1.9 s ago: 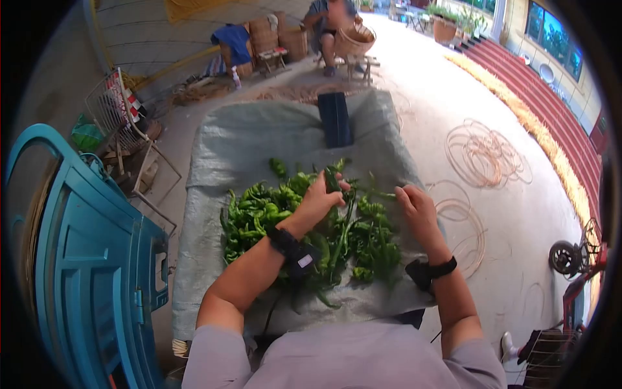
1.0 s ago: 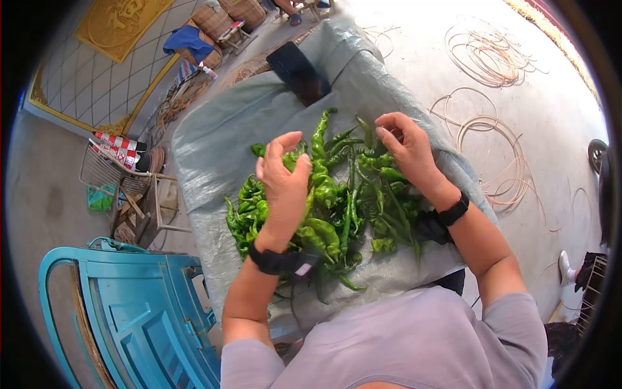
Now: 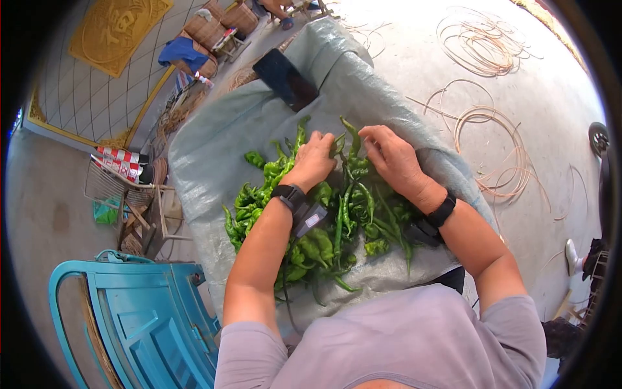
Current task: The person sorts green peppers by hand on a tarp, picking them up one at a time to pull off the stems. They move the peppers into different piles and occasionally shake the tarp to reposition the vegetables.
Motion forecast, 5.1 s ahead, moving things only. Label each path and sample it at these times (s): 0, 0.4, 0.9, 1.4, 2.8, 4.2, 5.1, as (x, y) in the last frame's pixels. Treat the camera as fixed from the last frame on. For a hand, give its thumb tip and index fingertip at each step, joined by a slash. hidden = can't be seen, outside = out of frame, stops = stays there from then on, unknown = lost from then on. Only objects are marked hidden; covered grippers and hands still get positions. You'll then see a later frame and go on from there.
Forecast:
long twisted light green pepper: (301, 134) (301, 134) (301, 134) (301, 134) (301, 134) (326, 182) (353, 190)
slender dark green pepper: (337, 146) (323, 142) (327, 145) (305, 154) hidden hidden hidden
left hand: (333, 161)/(330, 142) (334, 149)/(326, 143) (344, 152)/(343, 149) (307, 121)/(317, 128) (334, 136)/(341, 140) (314, 149)/(301, 129) (334, 139)/(327, 136)
right hand: (369, 143)/(366, 134) (368, 145)/(366, 136) (354, 161)/(350, 146) (353, 152)/(349, 129) (349, 169)/(342, 148) (359, 153)/(355, 146) (370, 138)/(358, 135)

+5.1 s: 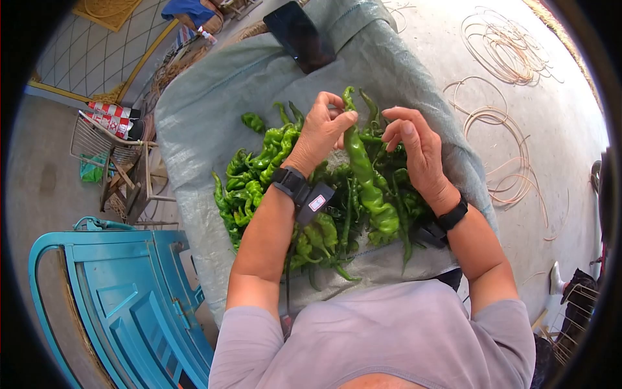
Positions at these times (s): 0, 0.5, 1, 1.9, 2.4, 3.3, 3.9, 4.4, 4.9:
long twisted light green pepper: (365, 173) (382, 183) stops
curly light green pepper: (284, 115) (282, 111) (347, 107) (361, 100) stops
large wrinkled green pepper: hidden hidden hidden hidden (317, 159) (317, 159) (324, 152) (368, 124) (406, 160)
left hand: (355, 114)/(345, 108) (330, 132)/(327, 118) (322, 88)/(321, 89) (342, 93)/(350, 79) outside/(409, 369) (304, 145)/(319, 126) (305, 150)/(323, 133) (357, 140)/(381, 119) (339, 183)/(362, 166)
right hand: (403, 122)/(387, 114) (411, 115)/(397, 109) (404, 116)/(394, 110) (402, 114)/(393, 109) (398, 115)/(389, 111) (395, 118)/(388, 116) (392, 119)/(386, 118) (418, 109)/(402, 102) (443, 106)/(408, 103)

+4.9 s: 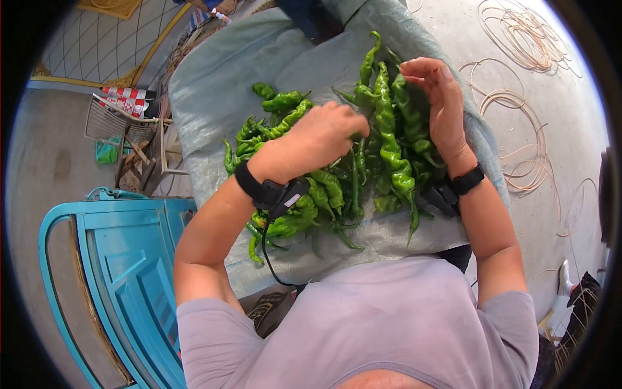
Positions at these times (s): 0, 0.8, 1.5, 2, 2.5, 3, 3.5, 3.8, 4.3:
handful of green peppers: (358, 165) (359, 171) (360, 176) (316, 144) (299, 139) (289, 133) (284, 136) (270, 147) (279, 151)
curved slim green pepper: hidden hidden hidden hidden hidden hidden (323, 127) (355, 93) hidden
left hand: (344, 145)/(366, 128) (346, 198)/(368, 153) (346, 196)/(363, 160) (314, 159)/(314, 133) (308, 148)/(304, 128) (294, 146)/(299, 121) (281, 156)/(285, 130) (284, 158)/(285, 132) (294, 158)/(299, 134)
right hand: (444, 65)/(410, 65) (414, 69)/(398, 77) (404, 75)/(394, 80) (399, 79)/(390, 83) (339, 150)/(351, 142) (379, 109)/(399, 114) (339, 137)/(332, 123) (383, 110)/(380, 94) (296, 126)/(290, 118)

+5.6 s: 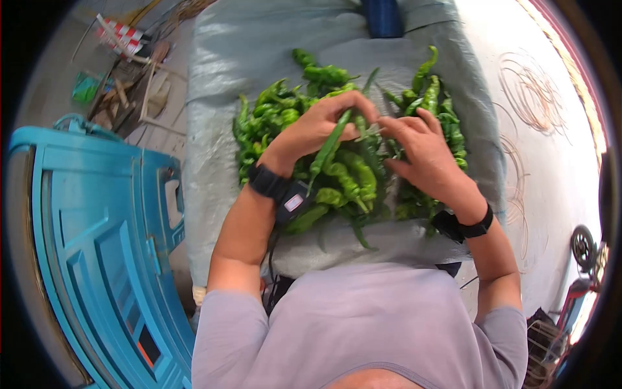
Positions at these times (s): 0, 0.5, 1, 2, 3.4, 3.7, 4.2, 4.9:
handful of green peppers: (335, 139) (339, 150) (342, 146) (341, 134) (342, 133) (358, 135) hidden hidden
small dark green pepper: hidden (394, 158) (433, 108) hidden hidden hidden hidden hidden
left hand: (367, 133)/(372, 121) (364, 144)/(377, 132) (377, 138)/(387, 122) (356, 108)/(372, 86) (365, 113)/(377, 99) (366, 115)/(377, 100) (378, 129)/(380, 115) (379, 142)/(394, 125)
right hand: (392, 159)/(381, 127) (403, 166)/(397, 150) (441, 119)/(448, 98) (420, 144)/(423, 133) (421, 122)/(429, 106) (432, 110)/(431, 87) (419, 122)/(419, 107) (426, 172)/(431, 159)

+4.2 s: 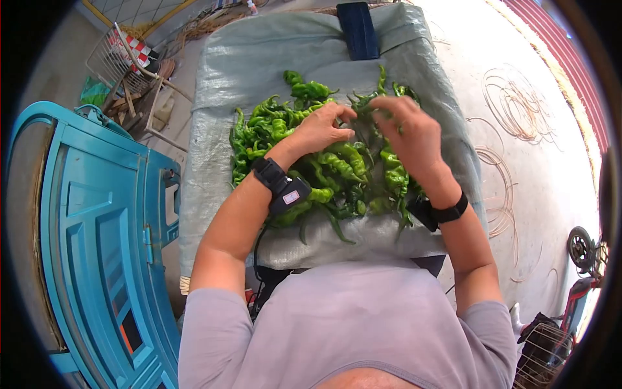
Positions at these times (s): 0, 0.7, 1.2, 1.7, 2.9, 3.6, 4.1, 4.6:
wavy light green pepper: (352, 159) (352, 159) (352, 159) (340, 165) (357, 129) (369, 126) hidden hidden
thick green pepper: hidden hidden hidden hidden hidden (371, 159) (399, 135) (395, 140)
left hand: (352, 133)/(355, 122) (353, 145)/(365, 129) (350, 155)/(359, 129) (329, 172)/(331, 157) (346, 150)/(356, 128) (349, 158)/(362, 149) (361, 151)/(369, 115) (355, 203)/(362, 174)
right hand: (379, 117)/(377, 104) (392, 163)/(395, 151) (406, 147)/(408, 149) (359, 189)/(367, 169) (367, 185)/(369, 172) (379, 179)/(389, 153) (404, 162)/(413, 156) (404, 168)/(407, 160)

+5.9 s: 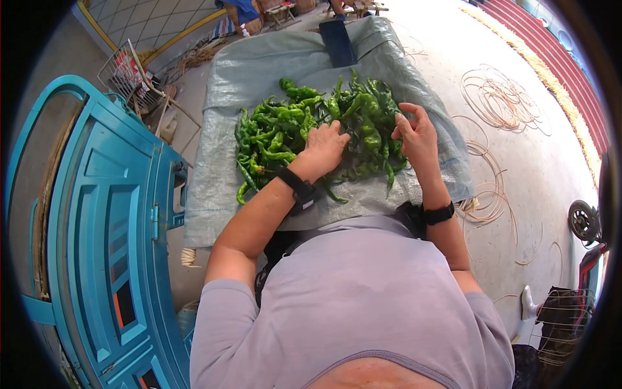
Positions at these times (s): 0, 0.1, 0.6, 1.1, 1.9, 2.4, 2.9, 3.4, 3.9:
bent light green pepper: hidden hidden hidden hidden (336, 124) (341, 103) hidden hidden hidden
short crinkled green pepper: hidden hidden hidden hidden hidden hidden (336, 137) (339, 139) (356, 137)
left hand: (335, 156)/(342, 142) (337, 157)/(343, 143) (333, 160)/(339, 148) (333, 151)/(335, 138) (327, 160)/(339, 146) (345, 135)/(347, 115) (327, 156)/(325, 139) (334, 149)/(342, 124) (329, 143)/(338, 113)
right hand: (397, 115)/(399, 108) (401, 114)/(400, 107) (378, 131)/(374, 128) (362, 151)/(364, 146) (371, 123)/(377, 113) (371, 131)/(371, 121) (371, 133)/(369, 125) (352, 140)/(351, 131) (365, 140)/(362, 130)

